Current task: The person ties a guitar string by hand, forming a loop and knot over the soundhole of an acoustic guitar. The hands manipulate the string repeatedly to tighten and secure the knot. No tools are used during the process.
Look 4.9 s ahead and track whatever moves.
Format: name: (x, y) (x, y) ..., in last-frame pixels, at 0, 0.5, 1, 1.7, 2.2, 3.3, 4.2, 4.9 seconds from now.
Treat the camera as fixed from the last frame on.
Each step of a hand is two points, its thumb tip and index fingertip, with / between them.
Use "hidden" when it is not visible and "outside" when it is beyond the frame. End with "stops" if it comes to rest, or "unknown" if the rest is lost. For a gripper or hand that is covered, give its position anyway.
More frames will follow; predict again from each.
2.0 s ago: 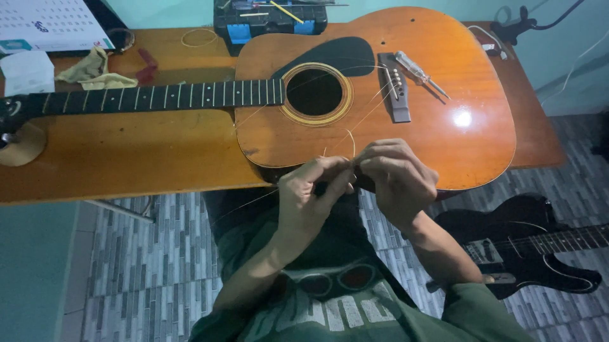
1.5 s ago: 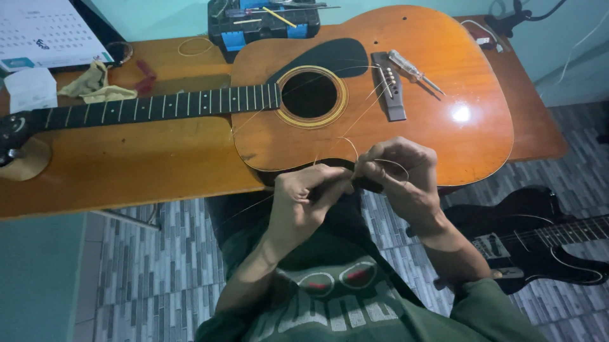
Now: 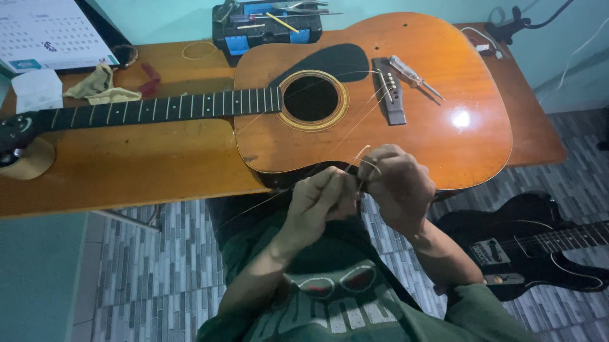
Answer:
coiled bronze guitar string: (364, 169) (352, 159) (385, 178) (350, 198) (338, 189) (348, 192) (369, 172) (363, 174)
left hand: (336, 176)/(353, 198) (351, 178)/(357, 187) (355, 183)/(354, 205) (338, 171)/(349, 193) (338, 172)/(349, 194) (330, 169)/(336, 182) (346, 178)/(351, 174) (354, 179)/(358, 176)
right hand: (369, 170)/(366, 173) (370, 163)/(375, 166) (375, 172)/(379, 167) (362, 182)/(354, 187) (357, 165)/(357, 167) (360, 164)/(354, 166) (363, 153)/(373, 155) (358, 163)/(361, 167)

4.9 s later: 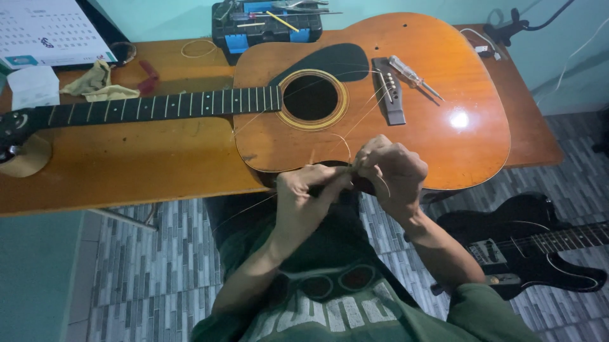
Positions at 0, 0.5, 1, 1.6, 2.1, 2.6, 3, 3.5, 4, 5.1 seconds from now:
coiled bronze guitar string: (364, 173) (370, 172) (343, 187) (348, 187) (346, 184) (347, 182) (356, 192) (343, 196) (343, 199) (334, 209)
left hand: (354, 178)/(359, 176) (338, 222)/(340, 196) (331, 167)/(342, 167) (340, 176)/(354, 162) (340, 179)/(349, 167) (336, 174)/(339, 157) (348, 183)/(351, 175) (335, 183)/(343, 180) (346, 183)/(341, 203) (333, 185)/(338, 193)
right hand: (359, 162)/(361, 166) (356, 172)/(361, 177) (358, 172)/(355, 155) (359, 173)/(348, 162) (356, 181)/(353, 163) (385, 159)/(363, 152) (360, 175)/(356, 171) (361, 163)/(351, 169) (367, 156)/(350, 158) (337, 182)/(335, 171)

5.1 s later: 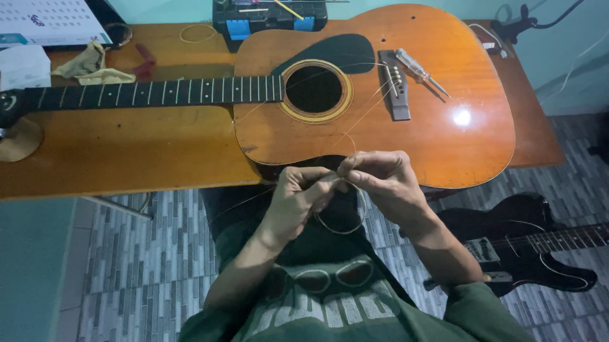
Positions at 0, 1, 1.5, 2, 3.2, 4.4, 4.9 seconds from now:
coiled bronze guitar string: (340, 205) (350, 210) (341, 180) (343, 179) (343, 186) (343, 175) (343, 181)
left hand: (339, 180)/(344, 189) (350, 181)/(354, 190) (333, 167)/(344, 166) (333, 170)/(344, 165) (333, 176)/(340, 181) (331, 177)/(346, 185) (329, 177)/(351, 179)
right hand: (343, 177)/(342, 166) (356, 177)/(354, 169) (353, 181)/(344, 175) (356, 163)/(349, 155) (350, 161)/(340, 177) (376, 147)/(374, 120) (350, 171)/(345, 157)

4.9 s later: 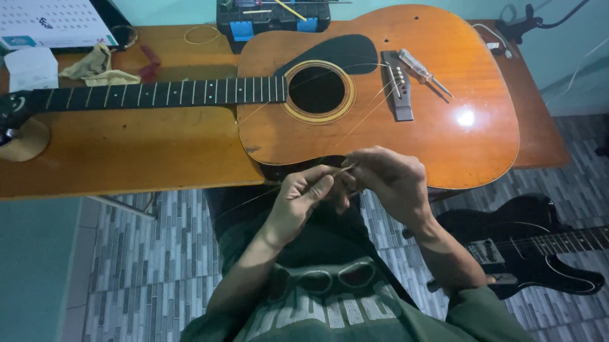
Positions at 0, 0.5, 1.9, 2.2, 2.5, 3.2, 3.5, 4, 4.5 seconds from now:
coiled bronze guitar string: (344, 181) (340, 196) (344, 166) (355, 186) (335, 171) (312, 163) (314, 183) (301, 203) (291, 204)
left hand: (331, 176)/(353, 179) (332, 173)/(347, 180) (331, 164)/(333, 155) (353, 202)/(332, 224) (328, 170)/(324, 168) (294, 166)/(302, 181) (315, 191)/(303, 206) (298, 192)/(287, 209) (299, 180)/(301, 184)
right hand: (352, 171)/(347, 156) (360, 168)/(355, 167) (362, 147)/(353, 142) (345, 157)/(340, 169) (342, 144)/(331, 151) (338, 154)/(329, 133) (329, 162)/(312, 159) (312, 194)/(304, 196) (307, 193)/(299, 198)

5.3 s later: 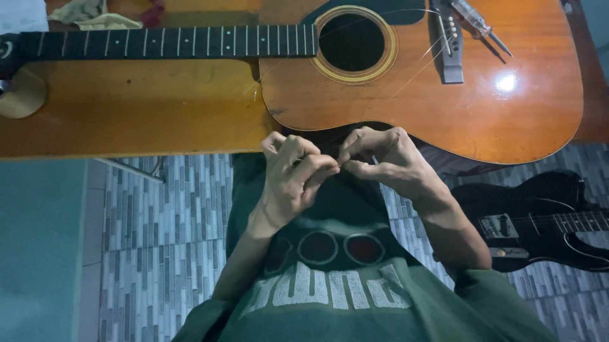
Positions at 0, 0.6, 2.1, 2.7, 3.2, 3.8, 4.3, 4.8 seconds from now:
coiled bronze guitar string: (331, 168) (332, 169) (326, 169) (305, 167) (304, 169) (325, 187) (323, 163) (322, 166)
left hand: (336, 169)/(333, 166) (331, 168)/(331, 167) (319, 161)/(320, 162) (336, 176)/(331, 178) (298, 144)/(302, 148) (323, 159)/(323, 163) (305, 141)/(308, 141) (316, 158)/(320, 154)
right hand: (342, 169)/(334, 164) (344, 174)/(331, 168) (347, 178)/(333, 180) (341, 179)/(332, 179) (361, 146)/(343, 147) (346, 181)/(343, 168) (342, 187)/(357, 117) (336, 147)/(330, 151)

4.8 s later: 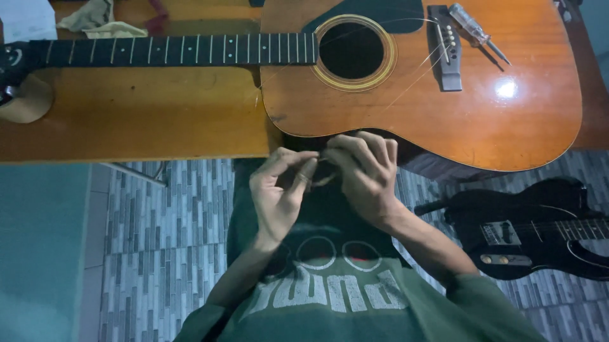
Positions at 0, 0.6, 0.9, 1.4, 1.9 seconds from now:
coiled bronze guitar string: (320, 171) (328, 174) (313, 163) (320, 173) (331, 195)
left hand: (314, 163)/(318, 159) (313, 161)/(316, 155) (285, 146)/(292, 142) (299, 154)/(305, 146) (325, 170)/(329, 162)
right hand: (334, 153)/(328, 157) (392, 137)/(328, 159) (332, 211)/(318, 184) (321, 203)/(319, 186) (328, 222)/(327, 227)

